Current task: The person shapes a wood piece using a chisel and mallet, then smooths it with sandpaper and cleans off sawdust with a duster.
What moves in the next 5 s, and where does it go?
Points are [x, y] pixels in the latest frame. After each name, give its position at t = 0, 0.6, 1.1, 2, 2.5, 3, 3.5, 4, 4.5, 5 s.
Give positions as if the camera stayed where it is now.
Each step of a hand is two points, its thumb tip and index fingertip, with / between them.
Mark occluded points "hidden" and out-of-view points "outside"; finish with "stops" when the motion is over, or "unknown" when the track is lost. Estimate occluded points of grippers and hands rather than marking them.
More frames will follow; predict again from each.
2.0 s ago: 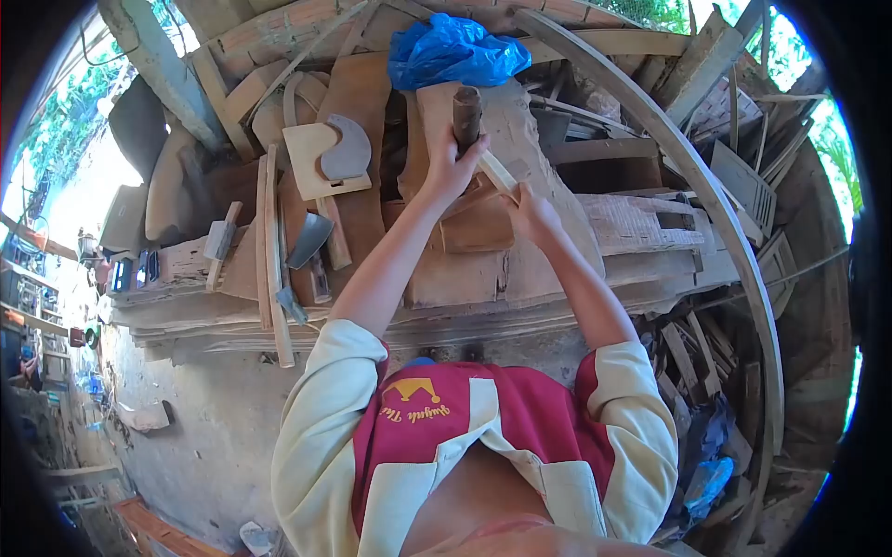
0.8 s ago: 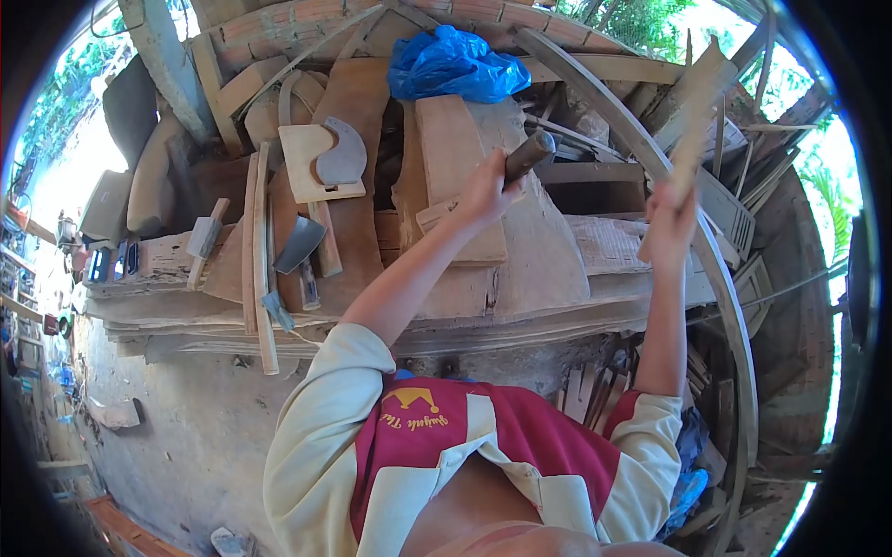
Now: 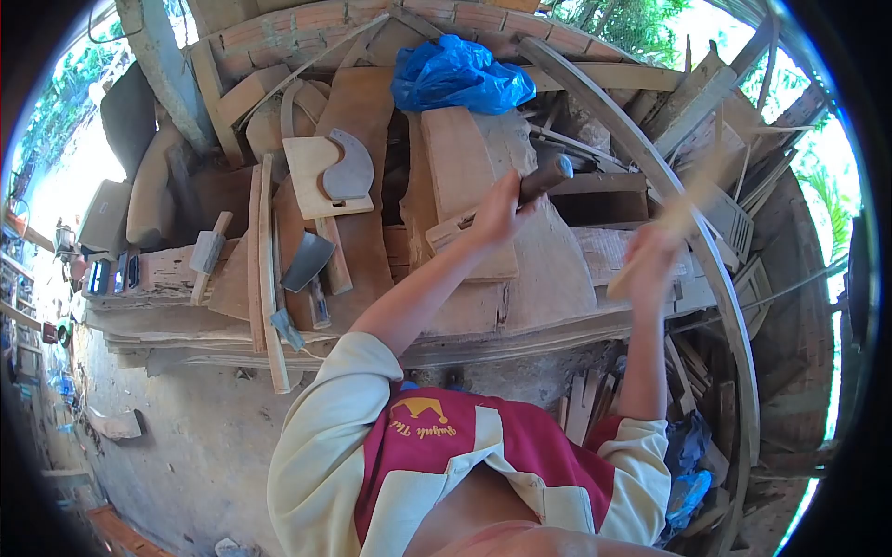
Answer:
chisel with dark wooden handle: [530, 188] [527, 181] [483, 147] [507, 161] [524, 177] [524, 169] [527, 175] [544, 196] [488, 160] [464, 153]
pale flat wooden mallet stick: [676, 216] [667, 192] [523, 202] [516, 223] [586, 166] [731, 193] [586, 175] [586, 189] [532, 179] [511, 164]
left hand: [540, 200]/[521, 191] [537, 188]/[522, 180] [504, 154]/[488, 150] [522, 173]/[507, 168] [537, 185]/[521, 175] [534, 183]/[520, 173] [538, 185]/[524, 176] [549, 211]/[541, 192] [507, 176]/[504, 159] [485, 157]/[478, 150]
right hand: [649, 228]/[645, 217] [641, 228]/[640, 219] [534, 243]/[545, 239] [518, 244]/[529, 242] [611, 219]/[618, 197] [673, 204]/[670, 202] [599, 228]/[605, 213] [582, 217]/[583, 224] [533, 214]/[548, 219] [504, 204]/[529, 198]

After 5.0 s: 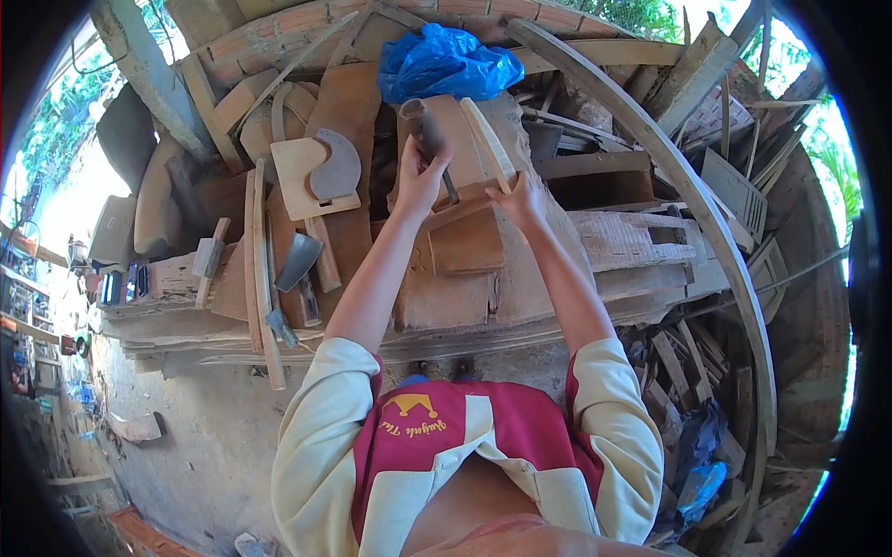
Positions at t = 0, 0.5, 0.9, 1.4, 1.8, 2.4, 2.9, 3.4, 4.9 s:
chisel with dark wooden handle: [429, 143] [470, 142] [464, 148] [488, 153] [490, 157] [479, 148] [457, 129] [416, 128] [468, 123]
pale flat wooden mallet stick: [492, 149] [499, 165] [514, 134] [694, 117] [689, 137] [558, 148] [512, 139] [494, 146] [655, 89]
left hand: [451, 145]/[444, 139] [486, 158]/[482, 142] [484, 163]/[479, 152] [506, 170]/[496, 160] [507, 174]/[496, 165] [496, 165]/[489, 153] [472, 140]/[467, 135] [426, 126]/[430, 124] [485, 133]/[464, 128]
right hand: [487, 191]/[515, 183] [489, 196]/[518, 188] [528, 173]/[547, 164] [630, 163]/[649, 139] [628, 175]/[643, 151] [554, 202]/[577, 176] [506, 182]/[532, 169] [485, 188]/[513, 181] [627, 118]/[654, 89]

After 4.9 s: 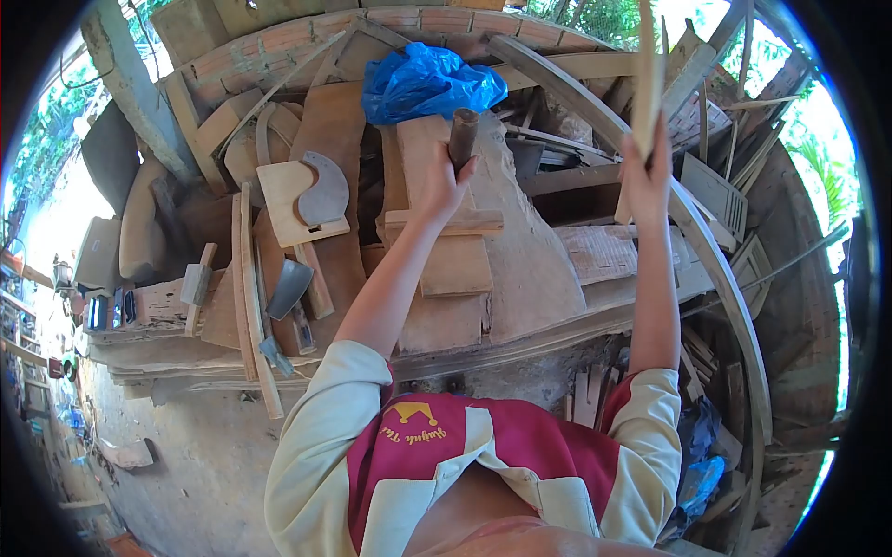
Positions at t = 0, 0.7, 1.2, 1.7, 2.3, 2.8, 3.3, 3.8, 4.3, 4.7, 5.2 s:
chisel with dark wooden handle: [460, 148] [485, 157] [487, 160] [492, 157] [481, 151] [431, 150] [383, 160] [390, 160] [382, 167] [372, 170] [374, 175]
pale flat wooden mallet stick: [644, 111] [630, 121] [549, 165] [631, 147] [529, 187] [481, 178] [483, 176] [483, 176] [476, 181] [406, 33] [354, 127]
left hand: [476, 158]/[455, 152] [497, 169]/[478, 158] [501, 168]/[482, 157] [501, 168]/[483, 156] [496, 166]/[478, 155] [443, 155]/[428, 135] [397, 138]/[394, 145] [404, 139]/[403, 158] [403, 158]/[393, 166] [398, 167]/[385, 169] [399, 169]/[387, 169]
right hand: [618, 141]/[643, 111] [613, 165]/[622, 133] [580, 198]/[595, 161] [598, 179]/[609, 153] [521, 220]/[543, 196] [484, 217]/[510, 199] [483, 216]/[510, 198] [482, 216]/[509, 199] [485, 214]/[506, 195] [436, 85]/[427, 35] [431, 124]/[406, 75]

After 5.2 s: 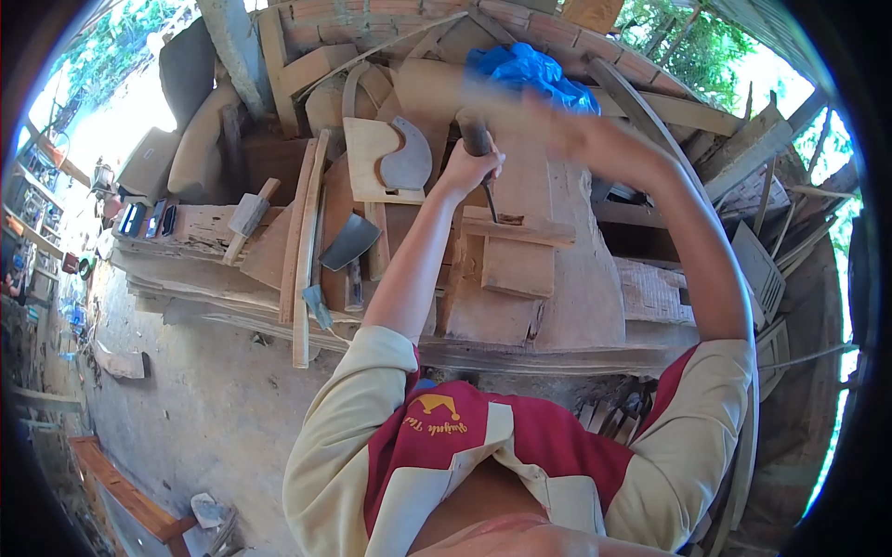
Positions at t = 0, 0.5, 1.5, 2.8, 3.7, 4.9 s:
chisel with dark wooden handle: [479, 156] [478, 152] [474, 156] [436, 178] [523, 153] [522, 139]
pale flat wooden mallet stick: [488, 104] [501, 44] [501, 57] [545, 188] [547, 193] [571, 142]
left hand: [504, 158]/[493, 155] [503, 161]/[491, 156] [499, 165]/[487, 159] [446, 153]/[438, 161] [540, 155]/[529, 128] [540, 135]/[526, 129]
right hand: [561, 126]/[551, 74] [562, 90]/[548, 42] [561, 120]/[556, 64] [543, 224]/[572, 205] [544, 223]/[570, 213] [590, 182]/[597, 149]

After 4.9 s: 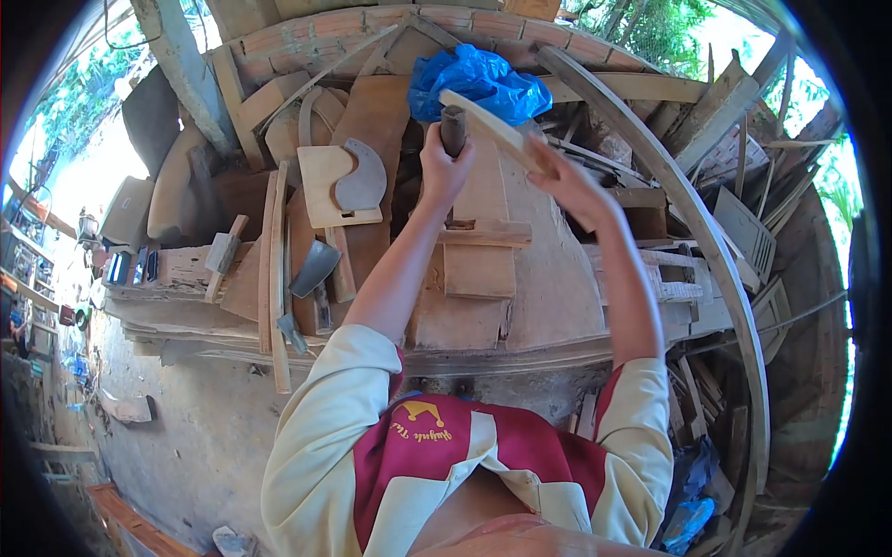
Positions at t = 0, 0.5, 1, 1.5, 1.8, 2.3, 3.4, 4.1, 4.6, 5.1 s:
chisel with dark wooden handle: [453, 143] [457, 139] [467, 133] [470, 134] [472, 135] [437, 155] [264, 272] [300, 242] [288, 266] [288, 266]
pale flat wooden mallet stick: [505, 136] [569, 64] [479, 93] [485, 99] [477, 99] [493, 197] [546, 247] [345, 254] [341, 275] [338, 302]
left hand: [471, 136]/[456, 133] [475, 134]/[459, 133] [483, 132]/[468, 130] [485, 133]/[471, 132] [488, 135]/[473, 133] [459, 142]/[447, 141] [261, 256]/[252, 260] [310, 247]/[295, 245] [297, 249]/[302, 251] [340, 298]/[346, 298]
right hand: [530, 174]/[534, 138] [542, 81]/[542, 56] [525, 104]/[522, 80] [507, 107]/[509, 88] [500, 112]/[505, 92] [511, 227]/[521, 204] [542, 279]/[548, 272] [349, 285]/[365, 251] [349, 290]/[360, 267] [428, 254]/[437, 226]

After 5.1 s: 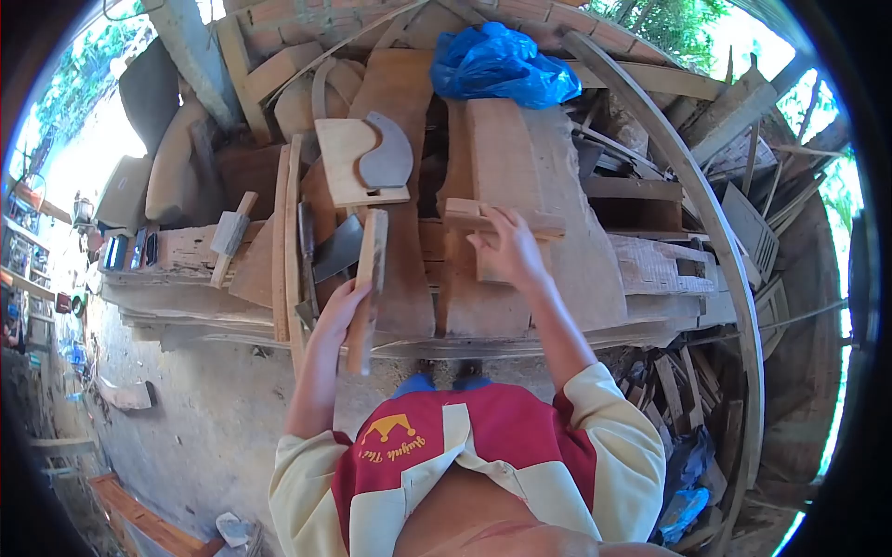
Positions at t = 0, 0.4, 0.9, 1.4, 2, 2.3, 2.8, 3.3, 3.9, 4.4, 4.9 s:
pale flat wooden mallet stick: [367, 288] [353, 342] [291, 357] [263, 297] [265, 289] [273, 307] [285, 285] [280, 307] [414, 273] [325, 229] [306, 237]
wood block with chiselled slot: [503, 220] [495, 219] [420, 191] [313, 210] [322, 223] stops
dark sandpaper sheet: [337, 249] [337, 249] [337, 249] [337, 249] [337, 249] [337, 249] [337, 249] [343, 266] [517, 251] [519, 230] [523, 191]
left hand: [370, 285]/[374, 283] [359, 349]/[354, 343] [309, 373]/[297, 369] [276, 323]/[264, 318] [277, 320]/[265, 312] [289, 334]/[274, 325] [302, 298]/[279, 300] [283, 290]/[282, 295] [405, 253]/[433, 265] [326, 223]/[320, 223] [312, 243]/[301, 248]
right hand: [471, 240]/[480, 211] [503, 236]/[514, 201] [432, 225]/[448, 195] [296, 220]/[304, 186] [306, 334]/[309, 316] [326, 362]/[315, 325] [358, 287]/[355, 266] [359, 284]/[358, 280] [535, 269]/[540, 259] [511, 253]/[511, 238] [526, 216]/[517, 202]

